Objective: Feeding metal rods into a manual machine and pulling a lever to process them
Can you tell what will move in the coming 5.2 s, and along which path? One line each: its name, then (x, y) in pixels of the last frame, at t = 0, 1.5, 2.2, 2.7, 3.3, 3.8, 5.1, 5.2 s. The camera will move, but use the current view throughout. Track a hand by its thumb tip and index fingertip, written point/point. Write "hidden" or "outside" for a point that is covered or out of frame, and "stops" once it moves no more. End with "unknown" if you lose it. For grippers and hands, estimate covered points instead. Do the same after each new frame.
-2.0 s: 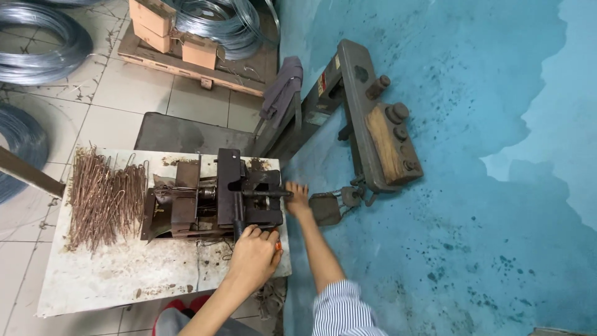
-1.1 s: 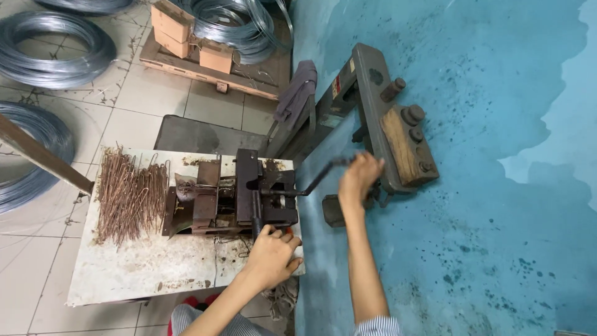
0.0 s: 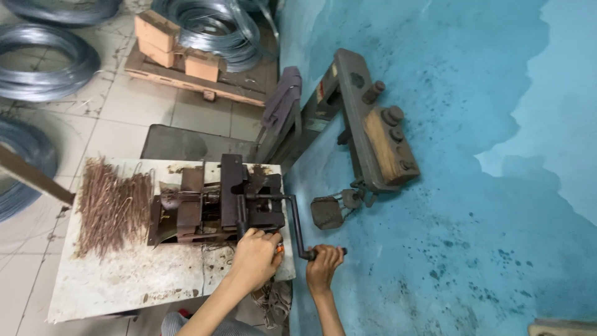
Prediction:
black crank handle: (298, 229) (287, 209) (295, 210) (292, 207) (290, 205) (294, 209) (300, 201) (306, 207)
black clamp lever: (241, 210) (241, 209) (248, 208) (225, 90) (226, 98) stops
left hand: (280, 253)/(274, 245) (277, 251)/(280, 241) (206, 202)/(196, 186) (206, 198)/(195, 182) (207, 205)/(197, 184) (205, 207)/(205, 176) (203, 206)/(190, 175) (206, 206)/(187, 176)
right hand: (315, 249)/(315, 250) (291, 223)/(299, 210) (232, 219)/(242, 199) (223, 79)/(235, 69) (292, 173)/(294, 173) (296, 188)/(283, 200) (306, 188)/(307, 188) (292, 184)/(292, 184)

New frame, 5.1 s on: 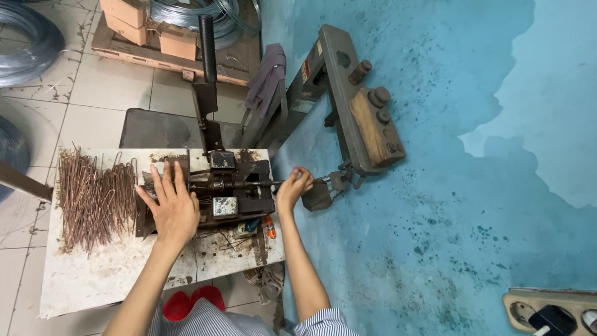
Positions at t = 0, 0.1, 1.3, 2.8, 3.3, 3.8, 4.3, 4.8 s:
thin copper-colored wire rod: hidden hidden hidden (146, 189) (201, 184) (194, 185) stops
left hand: (192, 195)/(177, 164) (195, 195)/(173, 165) (91, 221)/(72, 218) (129, 184)/(119, 179) (156, 196)/(153, 187) (149, 202)/(148, 194) (143, 202)/(144, 193) (174, 212)/(186, 182)
right hand: (296, 171)/(297, 172) (281, 169)/(282, 168) (151, 218)/(137, 218) (179, 204)/(177, 199) (246, 183)/(245, 182) (239, 182)/(237, 182) (226, 182)/(231, 180) (223, 191)/(227, 191)

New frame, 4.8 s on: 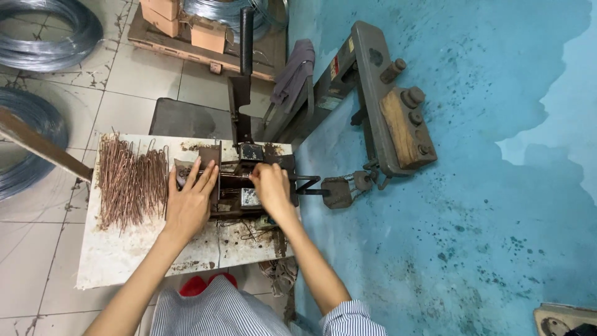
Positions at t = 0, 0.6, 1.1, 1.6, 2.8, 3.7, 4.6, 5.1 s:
black crank handle: (309, 185) (309, 185) (309, 185) (303, 182) (305, 182) (303, 170) (309, 186) (309, 186)
black clamp lever: (244, 77) (244, 77) (244, 77) (244, 77) (244, 77) (244, 77) (246, 78) (269, 175)
thin copper-colored wire rod: (220, 174) (218, 172) (214, 173) (212, 171) stops
left hand: (203, 197)/(217, 169) (213, 196)/(218, 169) (226, 201)/(225, 171) (224, 201)/(226, 173) (220, 201)/(220, 168) (223, 200)/(217, 169) (257, 112)/(228, 83) (298, 168)/(298, 163)
right hand: (250, 181)/(253, 181) (218, 225)/(216, 213) (271, 198)/(269, 194) (309, 175)/(307, 171) (307, 176)/(303, 172) (302, 172)/(297, 174) (278, 168)/(278, 164) (278, 169)/(279, 163)

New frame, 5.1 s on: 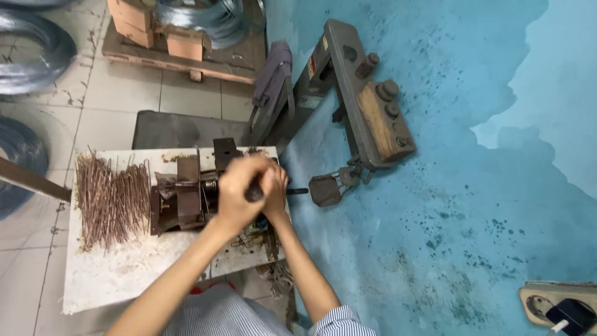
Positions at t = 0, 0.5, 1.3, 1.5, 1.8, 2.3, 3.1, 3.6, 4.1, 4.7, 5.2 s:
black crank handle: (291, 189) (291, 187) (287, 205) (298, 204) (304, 168) (285, 161) (299, 201) (289, 152) (287, 200) (297, 154) (287, 181)
black clamp lever: (244, 182) (240, 203) (237, 198) stops
left hand: (275, 172)/(274, 167) (269, 259)/(264, 257) (286, 234)/(280, 225) (284, 229)/(278, 223) (284, 230)/(279, 221) (278, 224)/(274, 220) (273, 224)/(271, 216) (278, 227)/(274, 217) (275, 218)/(271, 218) (277, 226)/(271, 216) (274, 221)/(270, 210)
right hand: (261, 174)/(262, 167) (298, 175)/(294, 173) (298, 231)/(297, 223) (329, 221)/(325, 218) (337, 153)/(337, 153) (305, 163)/(292, 136) (325, 214)/(328, 216) (307, 138)/(304, 113) (295, 224)/(294, 223) (322, 140)/(328, 117) (286, 185)/(287, 172)

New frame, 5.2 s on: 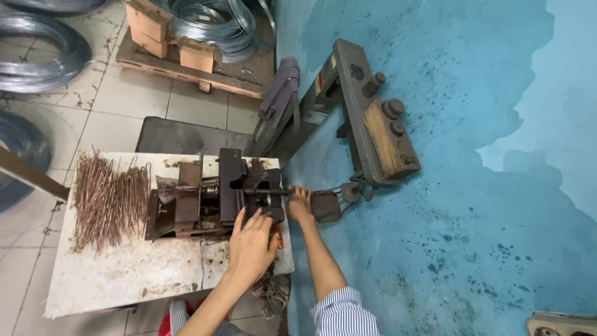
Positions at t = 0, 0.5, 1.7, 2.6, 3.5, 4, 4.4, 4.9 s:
black crank handle: (289, 194) (301, 218) (290, 217) (294, 164) (289, 202) (292, 212) (292, 212) hidden
black clamp lever: (240, 203) (240, 204) (242, 204) (239, 202) (241, 204) (241, 222) (243, 209) (231, 96)
left hand: (274, 233)/(271, 222) (277, 242)/(273, 226) (272, 242)/(270, 223) (278, 242)/(269, 207) (275, 239)/(273, 210) (216, 198)/(208, 180) (196, 214)/(197, 173) (205, 206)/(201, 170)
right hand: (287, 198)/(289, 185) (328, 234)/(329, 234) (296, 243)/(298, 236) (311, 139)/(309, 132) (291, 219)/(290, 214) (255, 278)/(264, 240) (249, 230)/(256, 218) (227, 70)/(236, 56)

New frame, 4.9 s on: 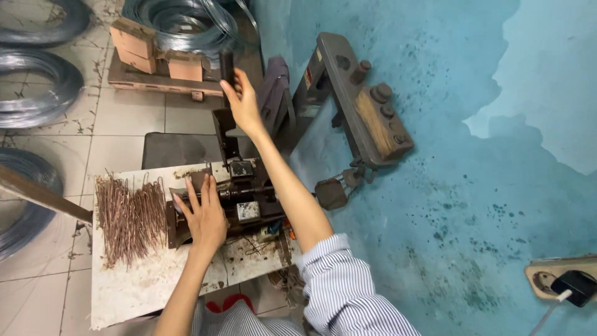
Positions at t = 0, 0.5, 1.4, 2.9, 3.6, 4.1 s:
left hand: (219, 209)/(210, 177) (217, 212)/(211, 179) (217, 215)/(211, 181) (146, 233)/(142, 225) (134, 215)/(135, 209) (135, 209)/(137, 208)
right hand: (221, 81)/(227, 66) (244, 111)/(245, 101) (297, 177)/(293, 191) (150, 249)/(153, 232) (160, 252)/(159, 246) (160, 248)/(157, 243)

